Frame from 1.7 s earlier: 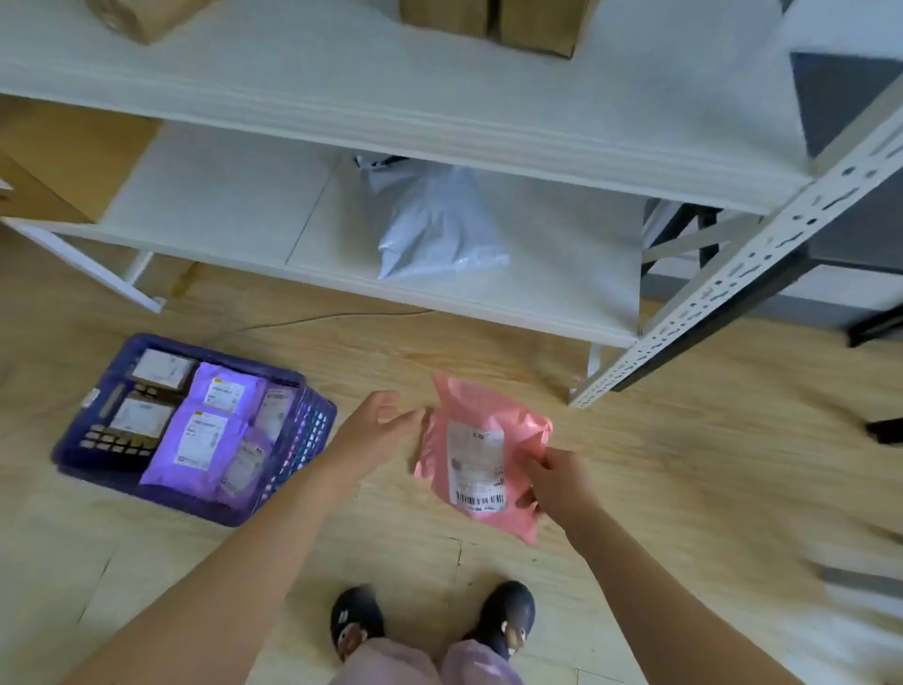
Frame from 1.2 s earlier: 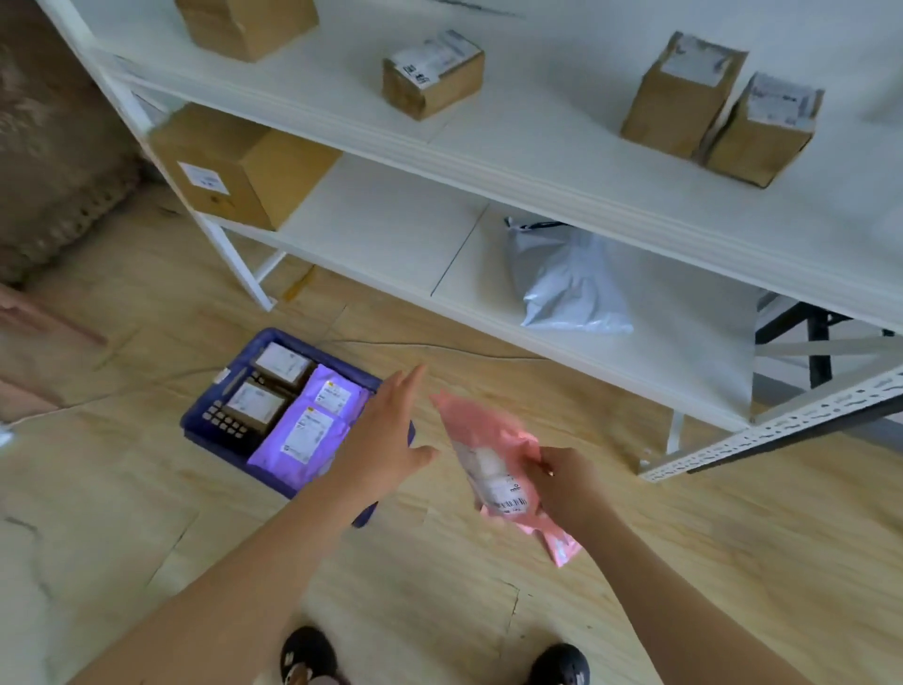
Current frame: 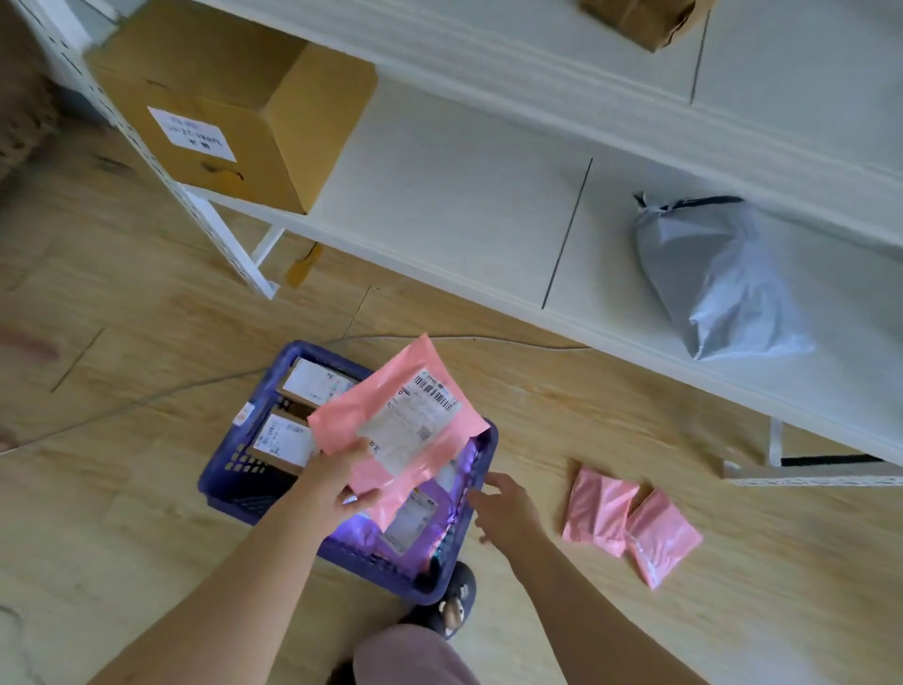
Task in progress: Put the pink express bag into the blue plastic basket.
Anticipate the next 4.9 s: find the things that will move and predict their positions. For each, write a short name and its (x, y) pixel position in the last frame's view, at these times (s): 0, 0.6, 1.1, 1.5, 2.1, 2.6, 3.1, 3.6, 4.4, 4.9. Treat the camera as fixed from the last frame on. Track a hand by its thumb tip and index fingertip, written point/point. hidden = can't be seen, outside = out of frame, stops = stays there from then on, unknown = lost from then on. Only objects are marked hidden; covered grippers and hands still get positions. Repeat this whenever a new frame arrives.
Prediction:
pink express bag: (401, 427) (438, 472) (441, 457) (441, 459) (437, 458) (444, 465) stops
left hand: (373, 447)/(368, 451) (396, 486)/(376, 469) (411, 487)/(418, 451) (407, 480)/(423, 433) (384, 482)/(410, 437) (454, 452)/(480, 404) (576, 476)/(620, 423) (854, 586)/(878, 516) (712, 548)/(705, 495) (614, 531)/(577, 511)
right hand: (467, 493)/(475, 483) (443, 491)/(456, 472) (444, 493)/(436, 448) (436, 487)/(442, 442) (459, 465)/(454, 429) (529, 460)/(531, 421) (723, 565)/(723, 504) outside (791, 607)/(772, 573) (636, 563)/(636, 548)

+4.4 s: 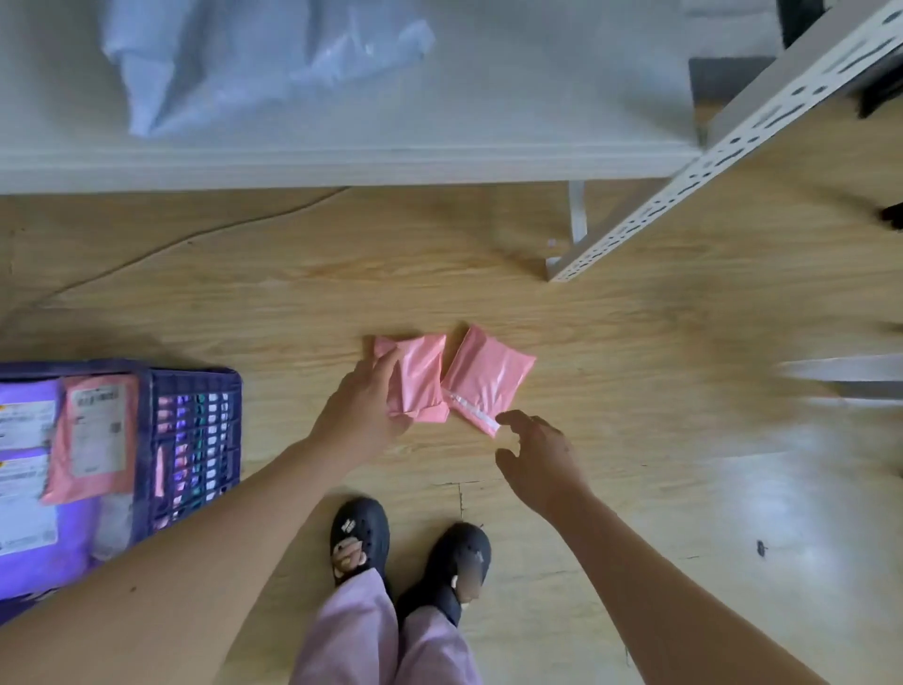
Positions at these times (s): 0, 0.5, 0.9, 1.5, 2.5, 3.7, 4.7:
pink express bag: (413, 376) (413, 376) (409, 384) (377, 404) (155, 555) outside (39, 534)
left hand: (409, 417)/(397, 348) (399, 411)/(369, 403) (396, 398)/(388, 403) (339, 420)/(338, 436) (9, 586)/outside outside (10, 571)/(32, 510)
right hand: (505, 452)/(495, 412) (433, 433)/(440, 414) (411, 421)/(427, 399) (419, 458)/(411, 379) (173, 528)/(160, 576) outside (66, 565)/(18, 510)

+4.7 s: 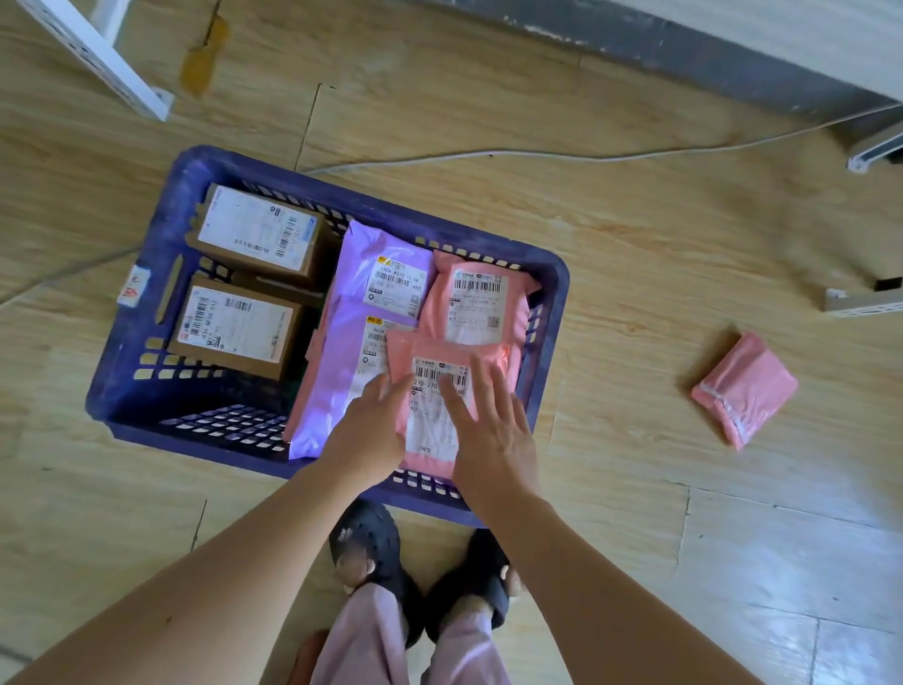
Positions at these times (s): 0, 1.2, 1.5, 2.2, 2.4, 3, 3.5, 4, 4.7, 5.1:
pink express bag: (744, 388) (744, 388) (744, 388) (744, 388) (744, 388) (744, 388) (764, 390) outside outside (744, 391)

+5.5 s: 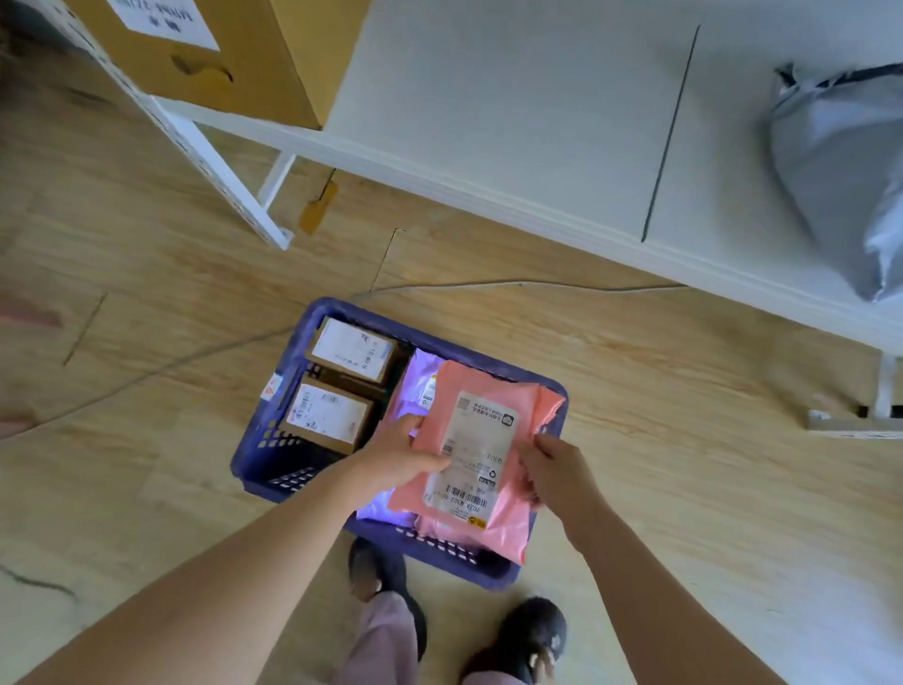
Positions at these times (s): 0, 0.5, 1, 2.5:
pink express bag: (477, 458) (422, 451) (444, 418) (422, 417)
left hand: (452, 458)/(437, 422) (382, 417)/(411, 412) (440, 427)/(404, 374) (428, 450)/(453, 417)
right hand: (522, 444)/(522, 467) (448, 466)/(454, 397) (451, 452)/(450, 446) (483, 486)/(478, 436)

